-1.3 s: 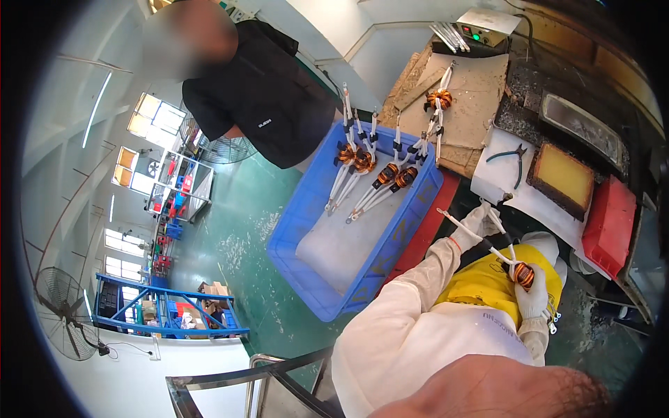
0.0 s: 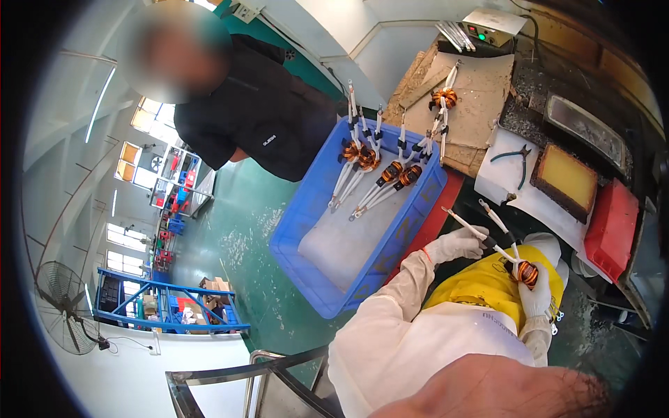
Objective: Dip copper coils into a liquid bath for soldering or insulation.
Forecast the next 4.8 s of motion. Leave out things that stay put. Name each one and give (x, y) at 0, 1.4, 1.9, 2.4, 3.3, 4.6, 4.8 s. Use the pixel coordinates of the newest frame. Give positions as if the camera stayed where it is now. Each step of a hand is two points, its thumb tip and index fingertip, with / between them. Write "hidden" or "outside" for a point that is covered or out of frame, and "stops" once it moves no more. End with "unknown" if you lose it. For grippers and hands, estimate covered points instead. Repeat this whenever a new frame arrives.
copper toroidal coil with white sleeved leads: (526, 274) (526, 271) (537, 270) (607, 262) (622, 219) stops
left hand: (476, 240)/(485, 233) (485, 231)/(495, 231) (505, 244)/(514, 231) (527, 229)/(539, 223) (556, 277)/(558, 271) (608, 204)/(608, 196) (611, 207)/(609, 201)
right hand: (524, 283)/(535, 264) (525, 282)/(535, 263) (535, 282)/(545, 261) (603, 274)/(616, 252) (624, 235)/(631, 205) (625, 236)/(631, 209) (625, 237)/(631, 211)

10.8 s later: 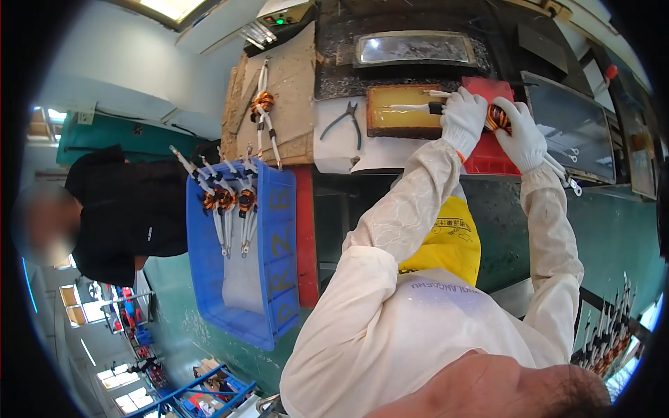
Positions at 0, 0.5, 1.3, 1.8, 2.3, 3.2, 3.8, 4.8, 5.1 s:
copper toroidal coil with white sleeved leads: (497, 117) (498, 118) (498, 117) (494, 109) (487, 87) (487, 83) (483, 82) (479, 77) (483, 76)
left hand: (472, 108)/(469, 103) (472, 108)/(469, 102) (473, 109)/(470, 102) (472, 98)/(473, 91) (474, 77)/(474, 73) (471, 76)/(475, 68) (328, 135)/(357, 125) (389, 132)/(409, 128) (378, 112)/(392, 103)
right hand: (504, 130)/(499, 101) (504, 130)/(498, 102) (505, 130)/(499, 102) (500, 124)/(497, 96) (491, 99)/(493, 75) (487, 94)/(491, 70) (489, 93)/(491, 70) (490, 87)/(487, 63) (495, 87)/(491, 62)

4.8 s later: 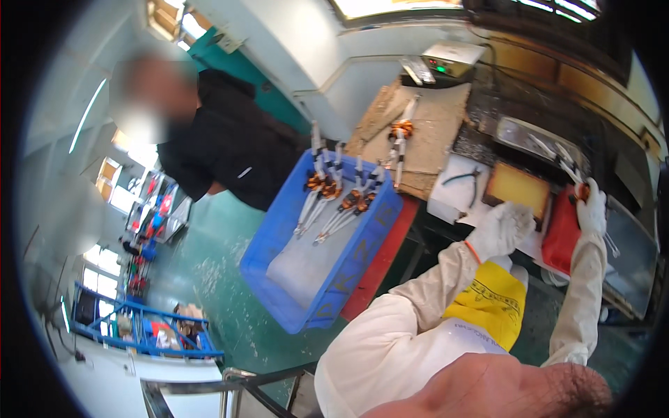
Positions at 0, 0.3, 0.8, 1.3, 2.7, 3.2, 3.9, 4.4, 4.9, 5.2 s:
left hand: (512, 203)/(525, 207) (512, 184)/(524, 182) (548, 207)/(556, 210) (578, 215)/(582, 203) (581, 192)/(583, 186) (583, 198)/(585, 192) (578, 191)/(582, 185) stops

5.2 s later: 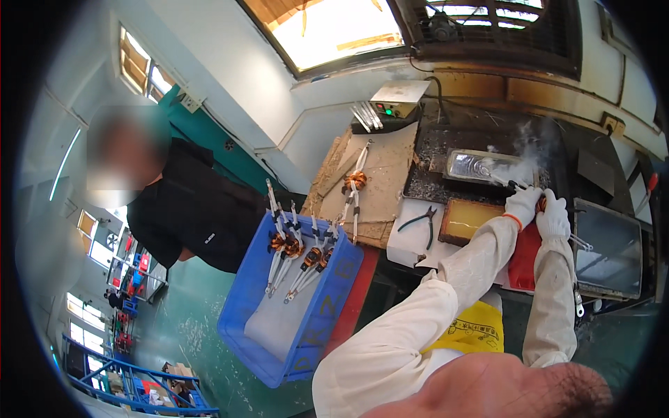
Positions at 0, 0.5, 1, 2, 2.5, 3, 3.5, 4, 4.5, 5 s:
copper toroidal coil with white sleeved leads: (541, 204) (546, 202) (545, 201) (550, 207) (558, 225) (564, 237) (556, 242) (555, 233) stops
left hand: (537, 202)/(538, 196) (538, 200)/(538, 195) (538, 199)/(539, 194) (544, 207)/(545, 199) (550, 217)/(550, 212) (551, 236)/(557, 221) (521, 274)/(532, 258) (524, 259)/(532, 243) (561, 215)/(577, 201) (560, 215)/(572, 197)
right hand: (544, 215)/(548, 194) (548, 211)/(550, 189) (549, 211)/(550, 188) (551, 217)/(556, 194) (556, 229)/(563, 209) (559, 236)/(572, 224) (548, 245)/(570, 236) (546, 239)/(567, 232) (546, 236)/(567, 227) (547, 235)/(568, 225)

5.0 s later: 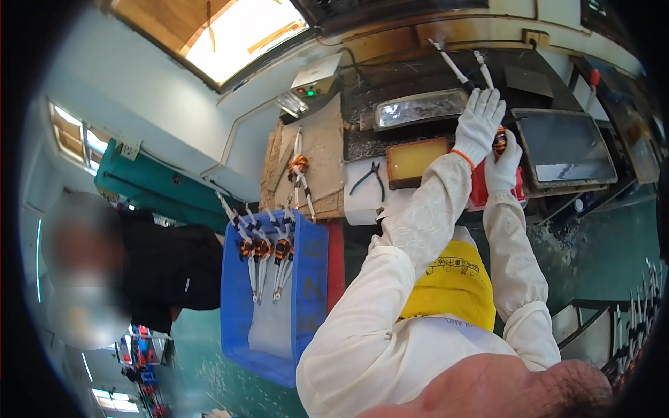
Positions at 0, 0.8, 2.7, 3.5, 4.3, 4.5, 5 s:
copper toroidal coil with white sleeved leads: (499, 140) (503, 140) (537, 153) (514, 137) (513, 133) (514, 133) (523, 138)
left hand: (495, 122)/(500, 102) (500, 120)/(490, 112) (129, 323)/(121, 312) (373, 351)/(373, 352) (353, 287)/(339, 273) stops
right hand: (491, 147)/(507, 129) (495, 146)/(510, 128) (532, 145)/(551, 135) (512, 139)/(522, 126) (511, 135)/(519, 123) (511, 136)/(519, 124) (516, 140)/(526, 127)

